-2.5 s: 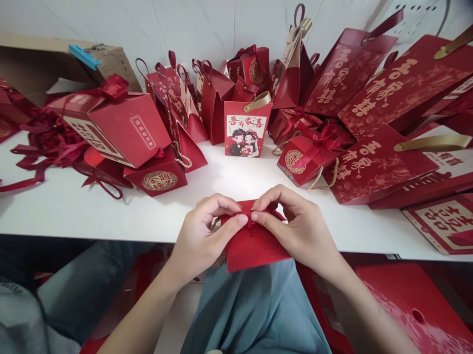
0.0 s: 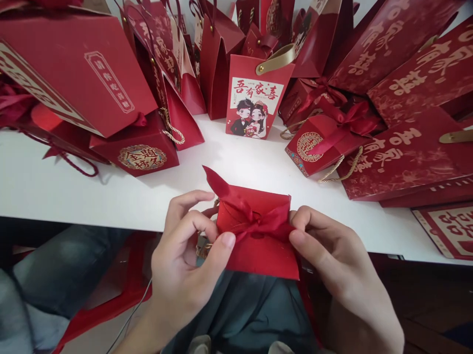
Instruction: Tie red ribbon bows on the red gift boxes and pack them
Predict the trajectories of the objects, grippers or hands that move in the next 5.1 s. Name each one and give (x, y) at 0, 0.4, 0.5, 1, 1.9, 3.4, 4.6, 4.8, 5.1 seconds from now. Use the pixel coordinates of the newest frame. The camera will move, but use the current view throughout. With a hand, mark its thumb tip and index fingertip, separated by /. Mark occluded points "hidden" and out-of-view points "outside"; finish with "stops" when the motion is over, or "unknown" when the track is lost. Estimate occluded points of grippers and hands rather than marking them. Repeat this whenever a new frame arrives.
red gift box with gold emblem, rope handle and ribbon bow: (256, 232) (256, 236) (256, 237) (257, 237) (257, 239) (237, 189) stops
left hand: (223, 230)/(216, 249) (223, 223)/(213, 250) (223, 219)/(209, 248) (225, 211)/(205, 243) (222, 217)/(208, 240) (186, 185)/(190, 175) (219, 233)/(212, 247) (209, 233)/(202, 247) (210, 231)/(205, 245)
right hand: (287, 230)/(303, 250) (280, 236)/(298, 256) (282, 231)/(300, 253) (296, 221)/(309, 242) (299, 229)/(304, 242) (300, 224)/(290, 246) (252, 234)/(258, 250) (254, 241)/(260, 255) (252, 234)/(255, 248)

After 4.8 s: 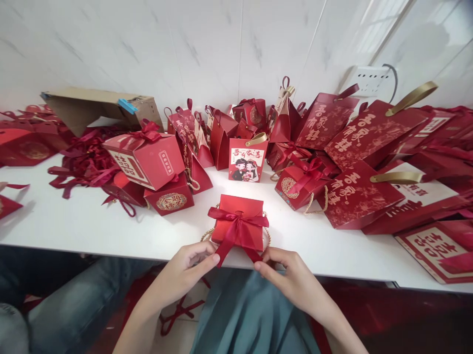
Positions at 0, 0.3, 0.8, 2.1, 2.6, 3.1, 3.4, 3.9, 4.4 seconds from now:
red gift box with gold emblem, rope handle and ribbon bow: (239, 223) (240, 222) (242, 224) (264, 247) (256, 273) (258, 278) (256, 279) (256, 277) (254, 280)
left hand: (220, 255)/(214, 269) (221, 253)/(217, 267) (196, 214)/(202, 222) (214, 226)/(227, 224) (238, 272)/(230, 277) (228, 273)/(226, 263) (242, 277)/(236, 275) (228, 246)/(236, 240) (233, 270)/(225, 276)
right hand: (254, 262)/(261, 277) (252, 257)/(257, 272) (290, 234)/(287, 221) (267, 281)/(304, 214) (263, 314)/(277, 223) (276, 327)/(278, 224) (270, 322)/(273, 225) (269, 321)/(275, 226) (266, 325)/(270, 227)

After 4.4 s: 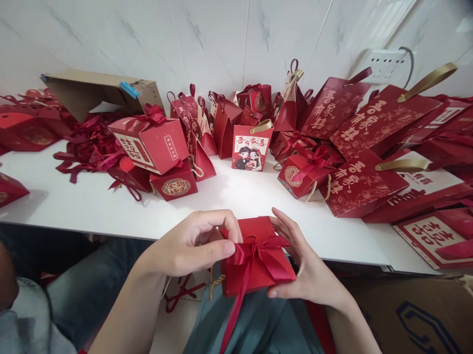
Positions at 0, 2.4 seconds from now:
red gift box with gold emblem, rope handle and ribbon bow: (256, 256) (282, 250)
left hand: (238, 243)/(230, 250) (268, 315)/(299, 315)
right hand: (267, 295)/(272, 210) (290, 288)/(340, 214)

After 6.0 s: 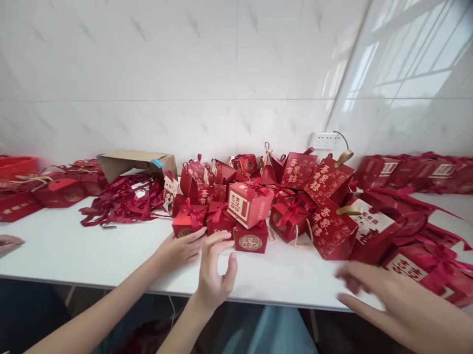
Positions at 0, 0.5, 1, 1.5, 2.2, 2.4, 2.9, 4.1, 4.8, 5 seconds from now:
red gift box with white double-happiness panel and ribbon: (251, 204) (255, 199) (252, 275) (258, 271) (256, 263) (254, 267) (254, 284) (254, 270) stops
left hand: (231, 256)/(236, 247) (229, 266)/(232, 250) (217, 250)/(225, 250) (239, 259)/(234, 275) (177, 212)/(178, 217) (200, 177)/(213, 189) (206, 179)/(218, 192) (235, 256)/(224, 274) (232, 263)/(218, 275) (233, 263)/(219, 273)

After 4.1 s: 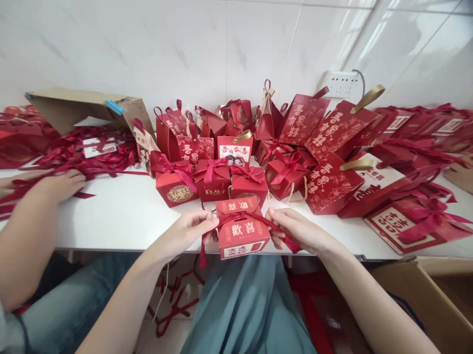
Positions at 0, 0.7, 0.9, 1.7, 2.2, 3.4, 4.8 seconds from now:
red gift box with white double-happiness panel and ribbon: (242, 229) (243, 231) (244, 232) (241, 234) (243, 236) (244, 240) (244, 244)
left hand: (220, 217)/(209, 235) (217, 224)/(203, 235) (219, 223)/(203, 233) (217, 227)/(218, 223) (230, 216)/(231, 220) (235, 211)/(236, 213) (244, 215)/(245, 230)
right hand: (265, 210)/(274, 233) (267, 222)/(280, 230) (269, 225)/(279, 234) (247, 211)/(241, 216) (244, 209)/(243, 200) (245, 213)/(252, 205) (249, 228)/(248, 230)

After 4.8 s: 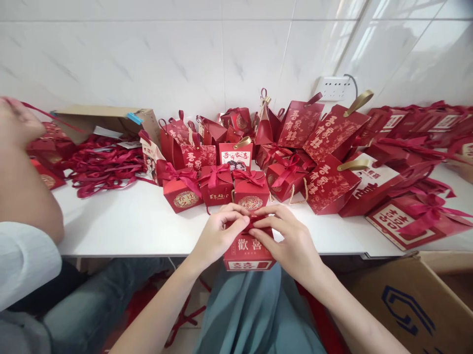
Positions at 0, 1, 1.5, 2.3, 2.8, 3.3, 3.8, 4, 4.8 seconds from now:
left hand: (248, 217)/(250, 230) (245, 224)/(247, 233) (235, 230)/(231, 241) (228, 224)/(218, 235) (231, 221)/(225, 234) (229, 226)/(225, 238) (232, 230)/(227, 244) (235, 232)/(230, 243) (235, 238)/(256, 228)
right hand: (254, 229)/(252, 230) (261, 224)/(260, 231) (278, 219)/(281, 231) (265, 219)/(277, 235) (264, 220)/(274, 235) (269, 217)/(278, 236) (277, 202)/(280, 203) (242, 215)/(246, 217) (275, 219)/(281, 223)

